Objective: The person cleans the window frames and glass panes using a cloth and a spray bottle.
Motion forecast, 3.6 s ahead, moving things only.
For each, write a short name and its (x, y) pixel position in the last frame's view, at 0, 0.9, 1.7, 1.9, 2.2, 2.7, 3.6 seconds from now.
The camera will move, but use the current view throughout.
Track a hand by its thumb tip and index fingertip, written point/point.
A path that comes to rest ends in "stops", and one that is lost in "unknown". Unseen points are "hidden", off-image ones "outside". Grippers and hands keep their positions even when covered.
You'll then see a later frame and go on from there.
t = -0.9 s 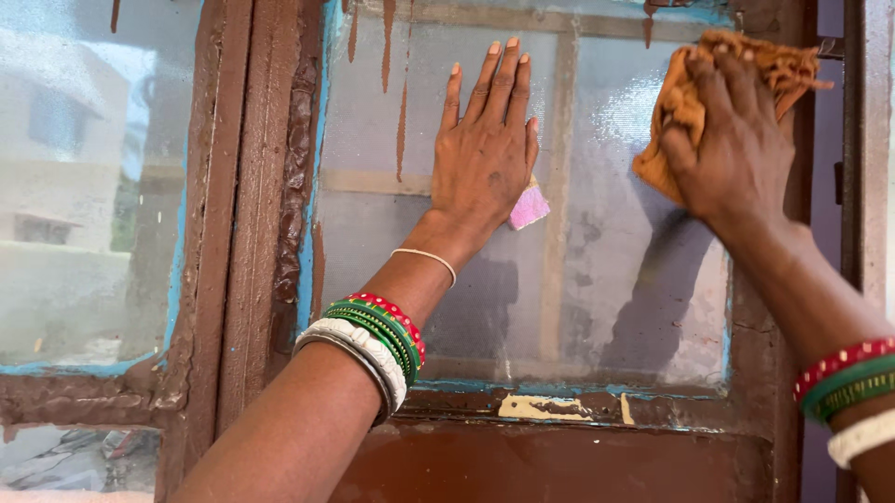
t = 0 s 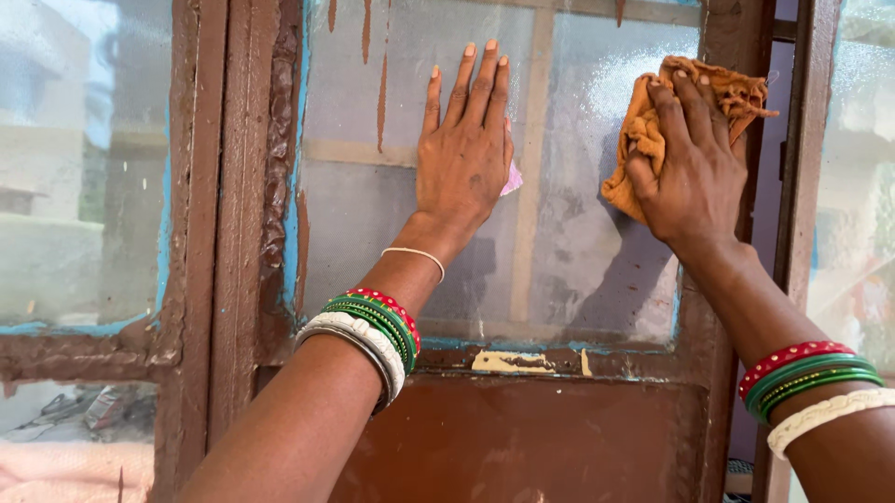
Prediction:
orange cloth: (678, 134) (673, 252) (475, 276) (527, 269) (597, 216) (510, 195) (498, 129)
left hand: (508, 120)/(505, 59) (419, 208)/(420, 148) (406, 219)/(413, 153) (403, 221)/(411, 154) (403, 223)/(411, 157) (400, 158)/(391, 99) (382, 87)/(367, 23)
right hand: (639, 155)/(664, 86) (628, 281)/(644, 204) (435, 313)/(432, 237) (492, 300)/(492, 227) (564, 228)/(592, 161) (481, 235)/(475, 156) (479, 164)/(466, 90)

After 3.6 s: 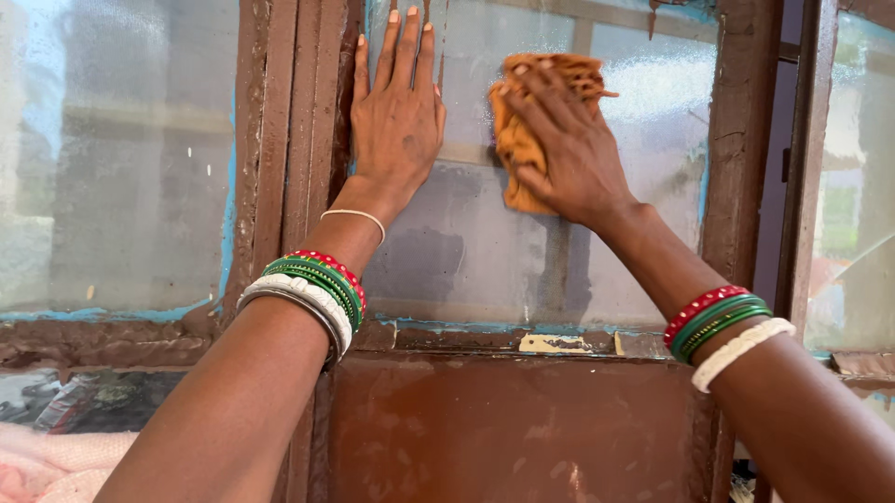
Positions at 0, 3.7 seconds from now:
orange cloth: (545, 129) (385, 77)
right hand: (525, 161)/(518, 91) (363, 69)/(368, 16)

